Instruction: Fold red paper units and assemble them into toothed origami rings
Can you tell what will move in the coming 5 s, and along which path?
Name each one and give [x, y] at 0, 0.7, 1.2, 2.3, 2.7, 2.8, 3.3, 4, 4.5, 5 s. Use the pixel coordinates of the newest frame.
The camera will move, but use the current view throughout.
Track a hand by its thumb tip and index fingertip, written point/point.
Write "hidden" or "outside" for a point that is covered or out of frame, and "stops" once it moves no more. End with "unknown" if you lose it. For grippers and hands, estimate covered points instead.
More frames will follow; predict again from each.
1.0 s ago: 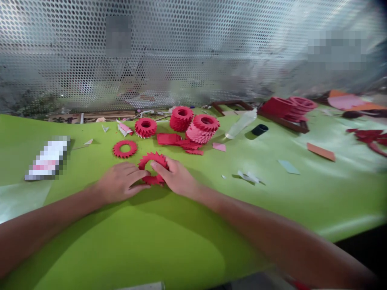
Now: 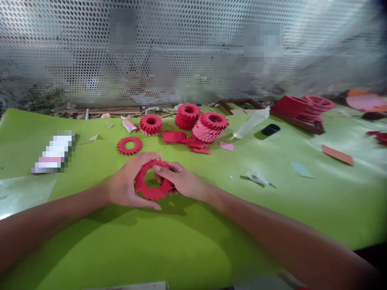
red toothed paper ring: [154, 180] [153, 181] [155, 173] [155, 177] [155, 178] [155, 179] [155, 181] [155, 183] [154, 185] [156, 189]
left hand: [159, 210]/[163, 156] [161, 207]/[160, 159] [157, 175]/[151, 148] [152, 172]/[153, 163] [152, 172]/[151, 164] [152, 172]/[150, 167] [151, 174]/[151, 171] [149, 175]/[151, 170] [152, 177]/[159, 168] [154, 180]/[157, 175]
right hand: [150, 164]/[158, 178] [161, 192]/[150, 178] [160, 173]/[155, 167] [161, 169]/[156, 164] [159, 170]/[159, 167] [159, 171]/[159, 168] [159, 173]/[159, 171] [156, 175]/[156, 165] [154, 174]/[162, 182] [156, 175]/[161, 181]

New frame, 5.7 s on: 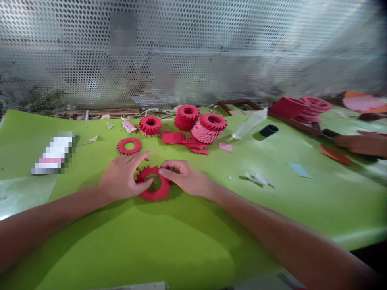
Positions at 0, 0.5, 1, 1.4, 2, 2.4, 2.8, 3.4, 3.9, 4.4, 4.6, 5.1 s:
red toothed paper ring: [154, 184] [153, 182] [153, 182] [153, 184] [154, 186] [153, 187] [153, 186] [150, 168] [153, 179] [149, 174] [149, 176] [153, 179]
left hand: [152, 176]/[152, 157] [149, 174]/[146, 173] [148, 174]/[149, 167] [147, 176]/[147, 170] [145, 180]/[150, 172] [146, 180]/[149, 174] [146, 180]/[148, 176] [158, 187]/[151, 143] [156, 196]/[159, 157] [159, 195]/[156, 152] [157, 192]/[155, 155] [161, 197]/[159, 154]
right hand: [157, 169]/[161, 178] [158, 174]/[158, 170] [158, 174]/[156, 169] [158, 177]/[157, 172] [158, 178]/[158, 174] [158, 179]/[156, 175] [157, 180]/[153, 171] [158, 166]/[159, 164] [155, 163]/[159, 173] [155, 161]/[156, 174] [154, 162]/[156, 176] [155, 163]/[159, 176]

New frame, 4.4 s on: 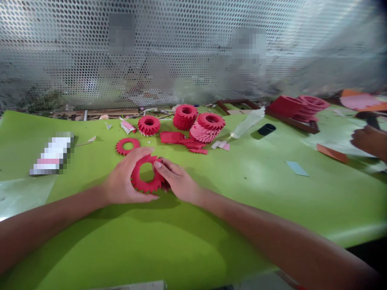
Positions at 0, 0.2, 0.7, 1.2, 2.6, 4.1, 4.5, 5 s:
red toothed paper ring: [148, 174] [147, 176] [151, 178] [151, 172] [153, 161] [149, 177] [151, 183] [149, 182]
left hand: [157, 194]/[154, 152] [155, 192]/[153, 155] [159, 196]/[157, 154] [147, 167]/[150, 155] [146, 157]/[146, 163] [158, 207]/[157, 153] [156, 211]/[161, 157] [158, 200]/[161, 161]
right hand: [153, 161]/[155, 174] [152, 162]/[155, 175] [153, 163]/[157, 176] [151, 168]/[160, 174] [156, 160]/[154, 163] [152, 158]/[152, 176] stops

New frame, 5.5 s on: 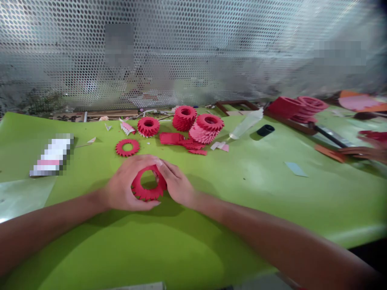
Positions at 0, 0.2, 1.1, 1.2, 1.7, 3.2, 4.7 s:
red toothed paper ring: [149, 182] [149, 182] [147, 177] [147, 176] [149, 181] [151, 184] [151, 173]
left hand: [157, 200]/[160, 161] [157, 199]/[160, 161] [157, 194]/[155, 157] [157, 197]/[153, 153] [157, 197]/[158, 162] [154, 208]/[156, 161] [161, 195]/[156, 151]
right hand: [155, 158]/[143, 164] [156, 158]/[147, 170] [156, 158]/[157, 172] [157, 157]/[160, 172] [154, 160]/[155, 173] [151, 164]/[156, 181] [154, 157]/[152, 167]

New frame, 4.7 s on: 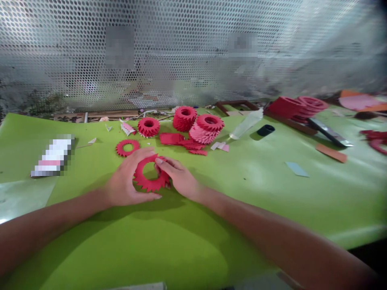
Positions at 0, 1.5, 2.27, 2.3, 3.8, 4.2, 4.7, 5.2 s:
red toothed paper ring: [151, 173] [128, 147] stops
red folded paper strip: hidden hidden hidden hidden [195, 149] [186, 182] stops
red folded paper strip: hidden hidden hidden hidden hidden [186, 151] [187, 151] [186, 161]
left hand: [161, 195]/[156, 151] [152, 197]/[158, 196] [151, 191]/[156, 193] stops
right hand: [154, 158]/[153, 167] [173, 125]/[181, 131] [194, 147]/[190, 145] [193, 147]/[190, 146] [201, 153]/[203, 155] [191, 150]/[190, 151] [188, 153]/[186, 148] [205, 149]/[205, 149]

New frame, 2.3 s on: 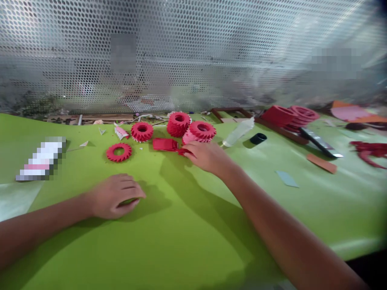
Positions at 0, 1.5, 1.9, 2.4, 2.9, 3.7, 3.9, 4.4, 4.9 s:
red folded paper strip: hidden [186, 155] [174, 189] stops
red folded paper strip: hidden hidden [178, 157] [179, 157] [177, 167] stops
small red paper piece: hidden hidden hidden hidden [187, 152] [186, 151] [184, 151] [184, 153] [119, 120]
right hand: [185, 152]/[183, 152] [192, 159]/[195, 161] [182, 157]/[182, 157] [180, 159]/[178, 154] [196, 155]/[197, 155] [192, 154]/[193, 152] [190, 155]/[190, 152] [187, 157]/[192, 158] [124, 125]/[126, 128]

